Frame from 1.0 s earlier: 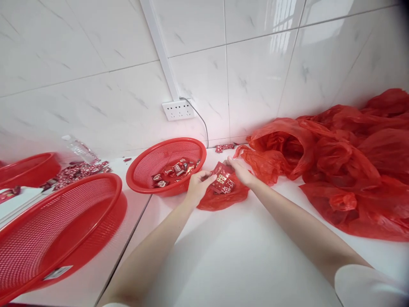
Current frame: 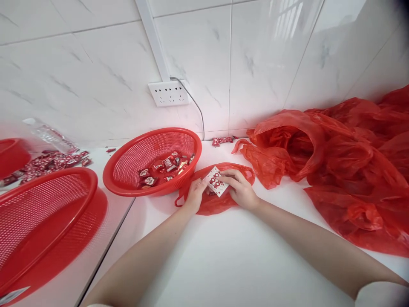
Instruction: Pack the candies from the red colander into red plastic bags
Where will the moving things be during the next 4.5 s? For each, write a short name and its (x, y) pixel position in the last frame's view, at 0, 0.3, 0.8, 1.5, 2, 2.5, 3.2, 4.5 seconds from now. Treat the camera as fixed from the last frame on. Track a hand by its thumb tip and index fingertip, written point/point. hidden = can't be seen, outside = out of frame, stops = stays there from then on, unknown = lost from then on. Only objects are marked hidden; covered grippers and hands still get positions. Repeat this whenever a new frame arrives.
left hand: (209, 177)/(212, 186) (214, 181)/(216, 180) (221, 185)/(221, 180) (217, 182)/(217, 183) (218, 183)/(218, 179) (220, 187)/(220, 182) (221, 189)/(221, 181) (218, 184)/(218, 179)
right hand: (230, 184)/(216, 179) (227, 176)/(223, 181) (222, 181)/(222, 185) (219, 187)/(218, 188) (224, 178)/(222, 180) (221, 184)/(221, 186) (220, 189)/(220, 188) (221, 183)/(221, 183)

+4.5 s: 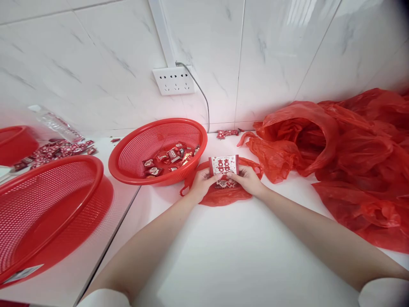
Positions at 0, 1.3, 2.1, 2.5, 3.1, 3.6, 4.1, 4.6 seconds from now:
red and white double-happiness candy packet: (224, 165) (221, 166) (218, 170) (222, 173) (219, 174) (221, 171) stops
left hand: (224, 176)/(223, 171) (225, 177)/(224, 171) (217, 170)/(219, 166) (223, 175)/(219, 174) stops

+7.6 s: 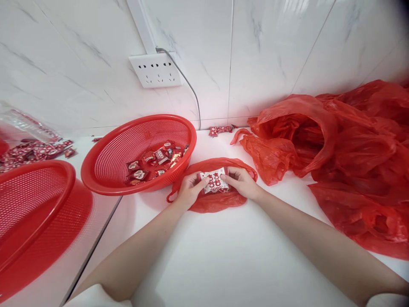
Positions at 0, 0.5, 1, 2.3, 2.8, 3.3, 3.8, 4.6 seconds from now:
red and white double-happiness candy packet: (214, 180) (211, 179) (212, 168) (208, 170) (210, 178) (210, 181) (214, 172) (216, 175)
left hand: (210, 178)/(211, 179) (216, 184)/(216, 181) (214, 180)/(212, 173) (213, 181)/(213, 173) (217, 186)/(216, 179) (217, 188)/(215, 185) (211, 179)/(209, 173) (212, 180)/(208, 175)
right hand: (221, 178)/(222, 182) (220, 177)/(227, 182) (223, 172)/(227, 179) (220, 179)/(218, 181) (218, 183)/(213, 181) (217, 186)/(216, 183) (219, 180)/(216, 175) (223, 172)/(223, 173)

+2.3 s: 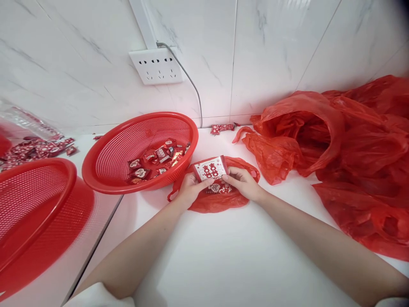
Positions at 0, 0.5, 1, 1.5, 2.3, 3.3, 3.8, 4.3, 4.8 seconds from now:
red and white double-happiness candy packet: (210, 169) (212, 177) (212, 180) (216, 171) (219, 174) (217, 178) (218, 172) (216, 168) (215, 173)
left hand: (215, 180)/(215, 172) (219, 185)/(218, 178) (219, 187)/(217, 183) (213, 178)/(211, 172) (214, 179)/(210, 173) (204, 172)/(203, 174) (214, 180)/(215, 178) (212, 177)/(214, 174) (217, 181)/(217, 178)
right hand: (222, 177)/(220, 180) (220, 182)/(215, 179) (219, 185)/(218, 182) (222, 179)/(218, 173) (225, 171)/(225, 172) (227, 167)/(224, 172) (230, 163)/(230, 170) (222, 177)/(216, 172) (221, 181)/(217, 181)

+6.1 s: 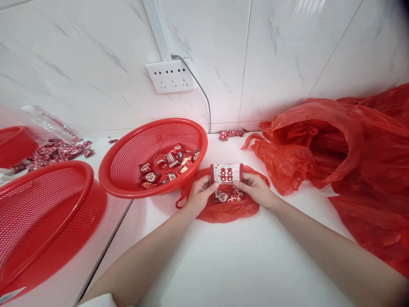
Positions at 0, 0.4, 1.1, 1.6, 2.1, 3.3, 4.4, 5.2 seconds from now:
red and white double-happiness candy packet: (227, 174) (226, 170) (215, 174) (224, 178) (226, 177) (234, 180) (227, 200) (227, 200)
left hand: (222, 184)/(221, 182) (218, 181)/(217, 187) (219, 181)/(222, 183) (228, 186)/(224, 186) (229, 187)/(225, 183) (228, 224)/(226, 198) (170, 184)/(175, 174) (163, 170)/(168, 161)
right hand: (234, 183)/(229, 182) (237, 179)/(238, 183) (229, 195)/(227, 188) (236, 178)/(236, 182) (234, 182)/(228, 180) (252, 175)/(240, 172) (264, 222)/(252, 210) (286, 212)/(268, 195)

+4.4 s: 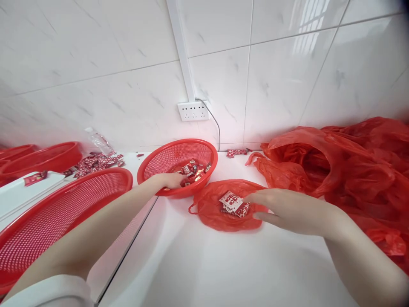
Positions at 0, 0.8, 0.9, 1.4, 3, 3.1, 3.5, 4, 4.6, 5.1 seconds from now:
dark red candy packet: hidden hidden hidden hidden hidden hidden (180, 179) (213, 174) (245, 195) (245, 195)
left hand: (188, 188)/(191, 181) (184, 176)/(187, 170) (178, 182)/(184, 177) (190, 188)/(188, 187) (185, 188)/(183, 187) (190, 186)/(184, 188) (187, 182)/(191, 181) (210, 176)/(207, 177) (216, 206)/(218, 194) (209, 205)/(213, 197)
right hand: (258, 210)/(250, 203) (274, 204)/(263, 196) (275, 205)/(265, 197) (277, 205)/(266, 197) (277, 204)/(266, 198) (277, 204)/(266, 197) (277, 204)/(267, 198) (270, 203)/(260, 198) (269, 207)/(261, 203) (271, 201)/(274, 210)

